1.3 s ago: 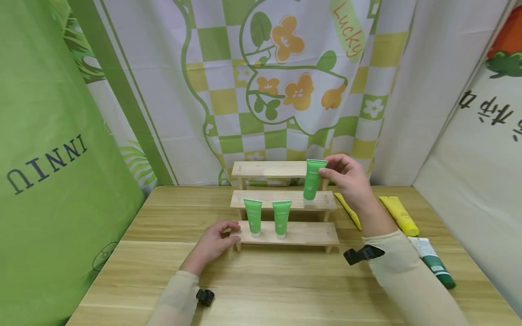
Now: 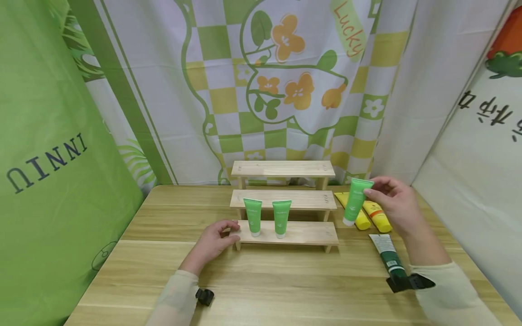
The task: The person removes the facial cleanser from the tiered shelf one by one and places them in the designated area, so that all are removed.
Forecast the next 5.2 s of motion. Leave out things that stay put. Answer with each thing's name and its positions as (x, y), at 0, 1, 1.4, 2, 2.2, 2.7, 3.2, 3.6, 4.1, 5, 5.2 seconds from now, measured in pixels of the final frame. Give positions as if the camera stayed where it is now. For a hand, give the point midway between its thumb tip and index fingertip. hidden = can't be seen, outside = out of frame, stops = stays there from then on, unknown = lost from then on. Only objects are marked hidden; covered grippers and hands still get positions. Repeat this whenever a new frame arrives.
light green cleanser tube: (356, 201) (361, 237) (359, 243) (364, 251) (366, 252) stops
right hand: (367, 189) (366, 214) (363, 218) (363, 227) (365, 228) (370, 225) (365, 210) (361, 203) (344, 200) (302, 205) (296, 205)

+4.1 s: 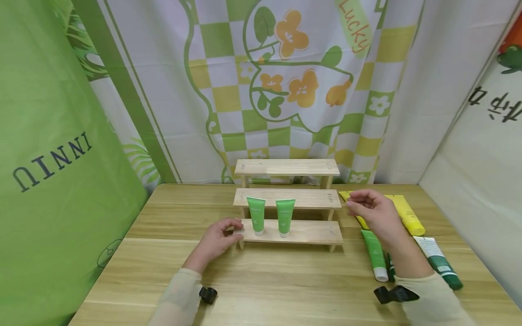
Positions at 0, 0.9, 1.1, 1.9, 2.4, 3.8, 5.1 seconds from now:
light green cleanser tube: (285, 217) (285, 217) (285, 217) (284, 218) (287, 218) (373, 227) (438, 280)
right hand: (349, 200) (306, 204) (300, 205) (295, 205) (298, 205) (389, 214) (443, 255)

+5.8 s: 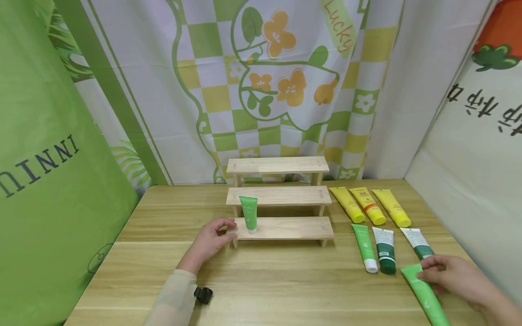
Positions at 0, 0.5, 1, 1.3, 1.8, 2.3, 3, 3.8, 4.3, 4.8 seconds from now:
light green cleanser tube: (425, 295) (428, 298) (414, 297) stops
right hand: (418, 268) (421, 275) (427, 273) (415, 259) (371, 232) (330, 218) (284, 209) (262, 205) (256, 203) (258, 203)

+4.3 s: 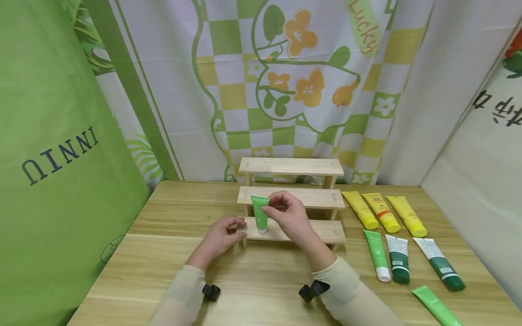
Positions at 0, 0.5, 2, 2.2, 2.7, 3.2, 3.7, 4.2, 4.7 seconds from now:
light green cleanser tube: (261, 214) (262, 215) (315, 220) (323, 225) (346, 236) (374, 263) (395, 295) (404, 310) hidden
right hand: (269, 204) (270, 203) (327, 206) (336, 210) (359, 221) (385, 241) (399, 267) (405, 284) unknown

